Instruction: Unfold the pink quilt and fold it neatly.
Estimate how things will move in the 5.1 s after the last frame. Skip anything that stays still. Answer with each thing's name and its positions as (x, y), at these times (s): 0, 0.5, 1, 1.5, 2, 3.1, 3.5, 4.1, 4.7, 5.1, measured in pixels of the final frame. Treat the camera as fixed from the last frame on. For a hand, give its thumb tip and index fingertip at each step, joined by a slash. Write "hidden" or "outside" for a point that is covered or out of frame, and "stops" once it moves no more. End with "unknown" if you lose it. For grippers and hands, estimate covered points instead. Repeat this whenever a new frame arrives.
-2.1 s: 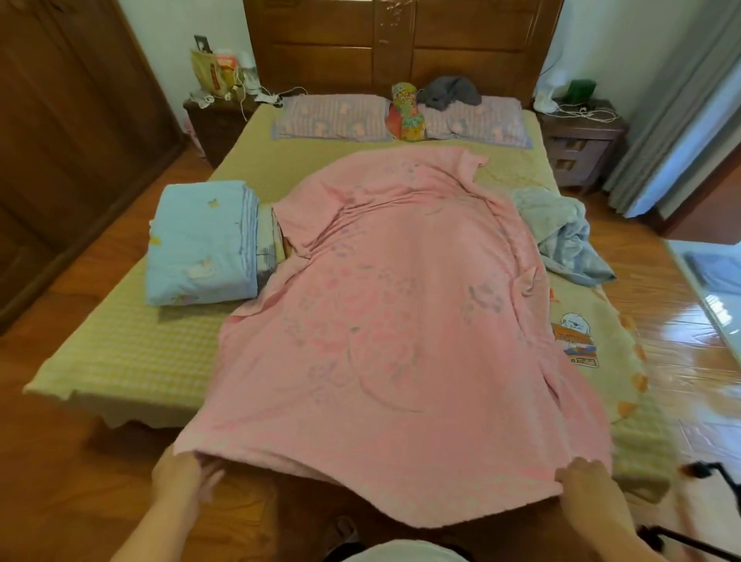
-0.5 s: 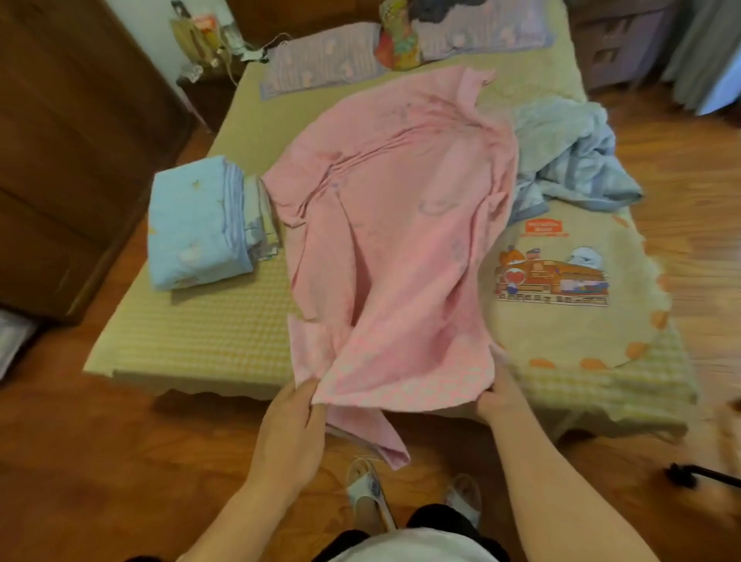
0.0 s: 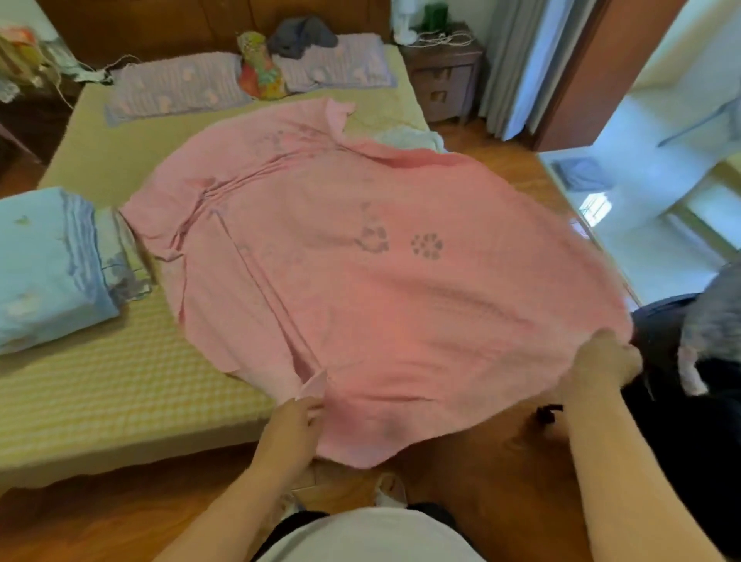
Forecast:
pink floral quilt: (370, 278) (289, 334) (273, 318) (259, 291) (240, 271) (265, 254) (263, 247) (252, 227) (191, 165) (237, 162)
left hand: (319, 417)/(332, 411) outside (204, 440)/(180, 428) (283, 397)/(271, 375) (292, 380)/(279, 383) (311, 370)/(335, 385) (296, 344)/(322, 363) (224, 20)/(254, 36) outside outside

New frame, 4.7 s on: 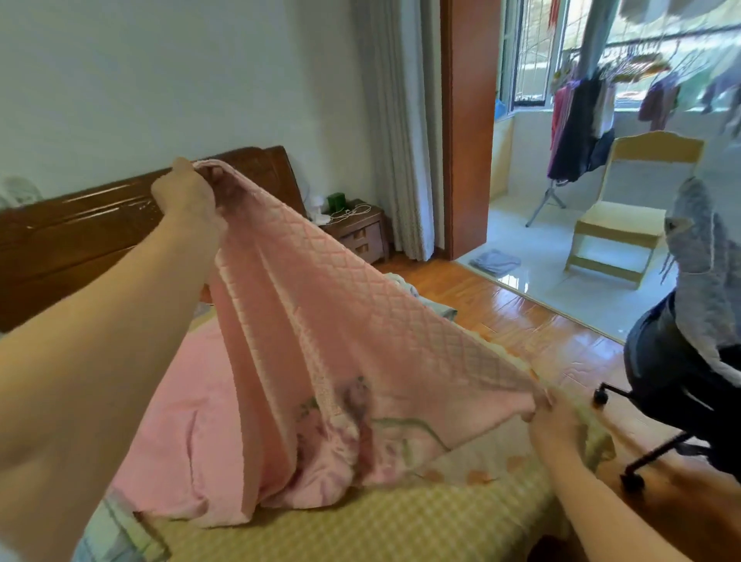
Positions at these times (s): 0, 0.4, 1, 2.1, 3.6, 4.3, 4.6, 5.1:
pink floral quilt: (313, 371) (337, 352) (362, 341) (332, 319) (285, 392) (365, 419) (304, 225) (359, 312)
left hand: (185, 163)/(198, 160) (263, 171)/(281, 169) (542, 307)/(550, 320) (393, 358)/(384, 347) (188, 434)/(191, 436) (200, 455)/(196, 457) (54, 209)/(43, 194) (218, 416)/(231, 410)
right hand: (538, 393)/(531, 396) (570, 376)/(592, 374) (528, 330)/(517, 314) (525, 204)/(508, 211) (500, 304)/(502, 306) unknown

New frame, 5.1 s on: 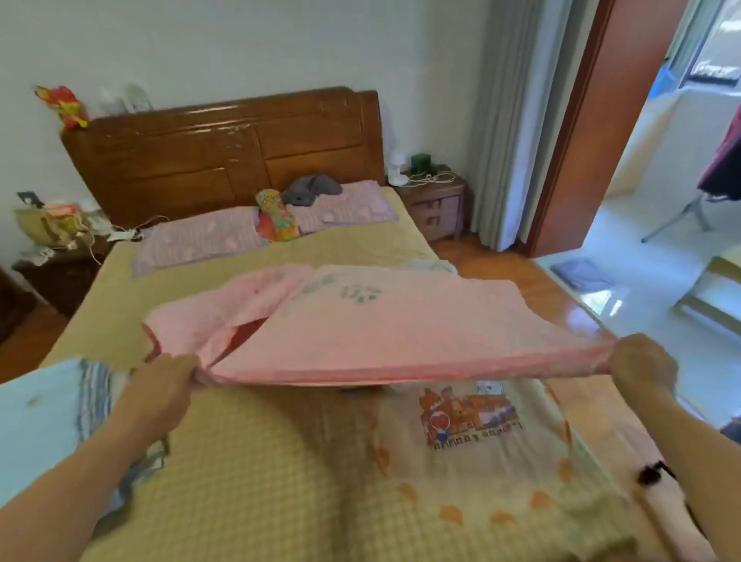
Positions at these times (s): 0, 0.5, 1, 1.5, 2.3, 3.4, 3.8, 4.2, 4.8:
pink floral quilt: (353, 324) (358, 432) (299, 412) (222, 399) (225, 387) (220, 347) (241, 363) (246, 401) (281, 500)
left hand: (182, 387)/(196, 384) outside (273, 520)/(276, 530) (244, 508)/(242, 517) (235, 384)/(233, 388) (236, 407)/(234, 405) (219, 435)/(208, 448) (141, 453)/(132, 468) outside
right hand: (620, 349)/(611, 353) (609, 511)/(608, 521) (392, 438)/(388, 451) (233, 520)/(237, 504) (284, 287)/(250, 280) (211, 114)/(205, 131) (335, 145)/(335, 168) (367, 273)/(378, 281) (457, 498)/(474, 487)

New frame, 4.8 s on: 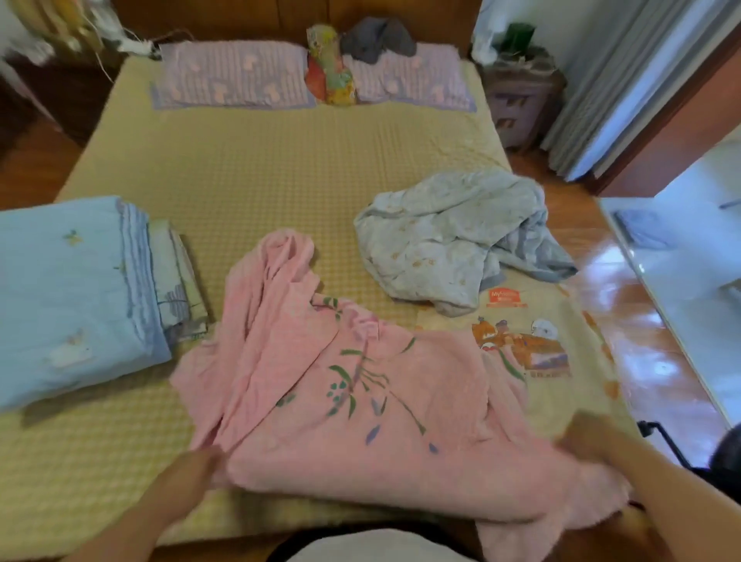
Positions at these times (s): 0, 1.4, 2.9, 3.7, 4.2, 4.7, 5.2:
pink floral quilt: (365, 406) (392, 355) (395, 363) (254, 362) (239, 342) (242, 338) (262, 353)
left hand: (224, 459)/(221, 474) (258, 508)/(261, 503) (261, 515)/(259, 509) (247, 463)/(229, 443) (251, 440)/(262, 423) (222, 435)/(233, 427) (91, 443)/(119, 432)
right hand: (557, 449)/(569, 440) (567, 449)/(552, 433) (554, 356)/(552, 356) (273, 452)/(266, 433) (294, 416)/(272, 407) (284, 404)/(275, 404) (400, 352)/(402, 339)

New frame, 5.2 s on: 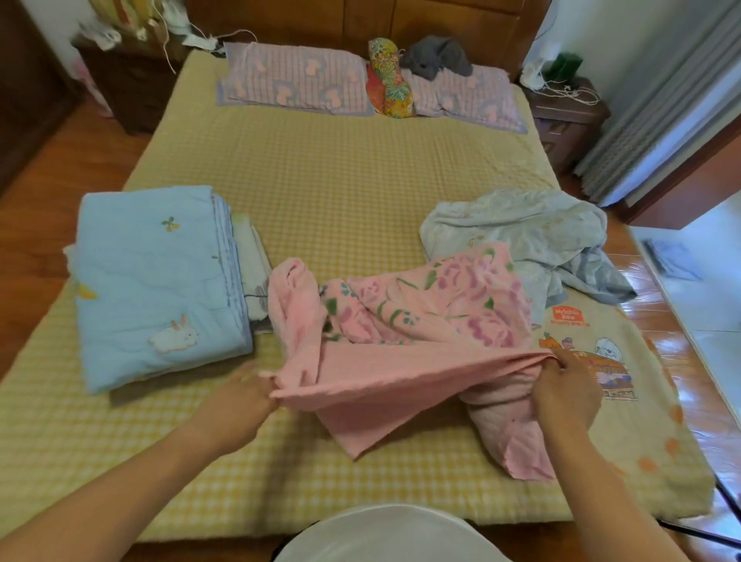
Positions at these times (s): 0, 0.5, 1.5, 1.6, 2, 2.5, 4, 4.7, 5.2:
pink floral quilt: (405, 353) (374, 336) (375, 318) (374, 317) (376, 311) (371, 323) (380, 313) (378, 316) (383, 313)
left hand: (232, 430)/(255, 420) (289, 470)/(303, 421) (392, 390)/(403, 368) (385, 393)/(406, 352) (395, 384)/(382, 340) (404, 387)/(394, 377) (344, 339)/(342, 340) (390, 364)/(368, 370) (289, 340)/(280, 322)
right hand: (553, 362)/(544, 350) (484, 330)/(472, 323) (436, 334)/(426, 331) (430, 338)/(419, 336) (433, 333)/(422, 329) (425, 331)/(415, 327) (448, 305)/(431, 303) (439, 313)/(430, 311) (484, 289)/(473, 286)

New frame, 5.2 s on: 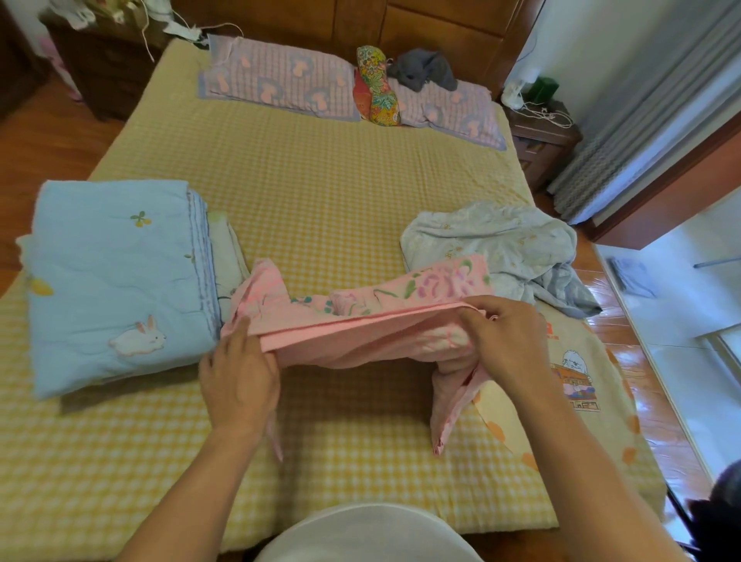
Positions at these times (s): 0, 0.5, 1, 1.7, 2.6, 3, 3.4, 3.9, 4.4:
pink floral quilt: (365, 324) (361, 360) (345, 392) (349, 386) (351, 393) (357, 387) (354, 393) (344, 400) (361, 402)
left hand: (266, 348)/(257, 329) (215, 452)/(230, 425) (218, 528)/(235, 515) (242, 432)/(235, 436) (217, 495)/(192, 512) (170, 461)/(166, 494) (171, 489)/(174, 497) (151, 508)/(139, 506) (224, 480)/(231, 474)
right hand: (467, 305)/(456, 301) (463, 400)/(462, 402) (516, 554)/(488, 528) (464, 537)/(451, 538) (465, 521)/(451, 514) (509, 533)/(483, 509) (505, 545)/(479, 519) (508, 556)/(468, 527) (486, 453)/(475, 443)

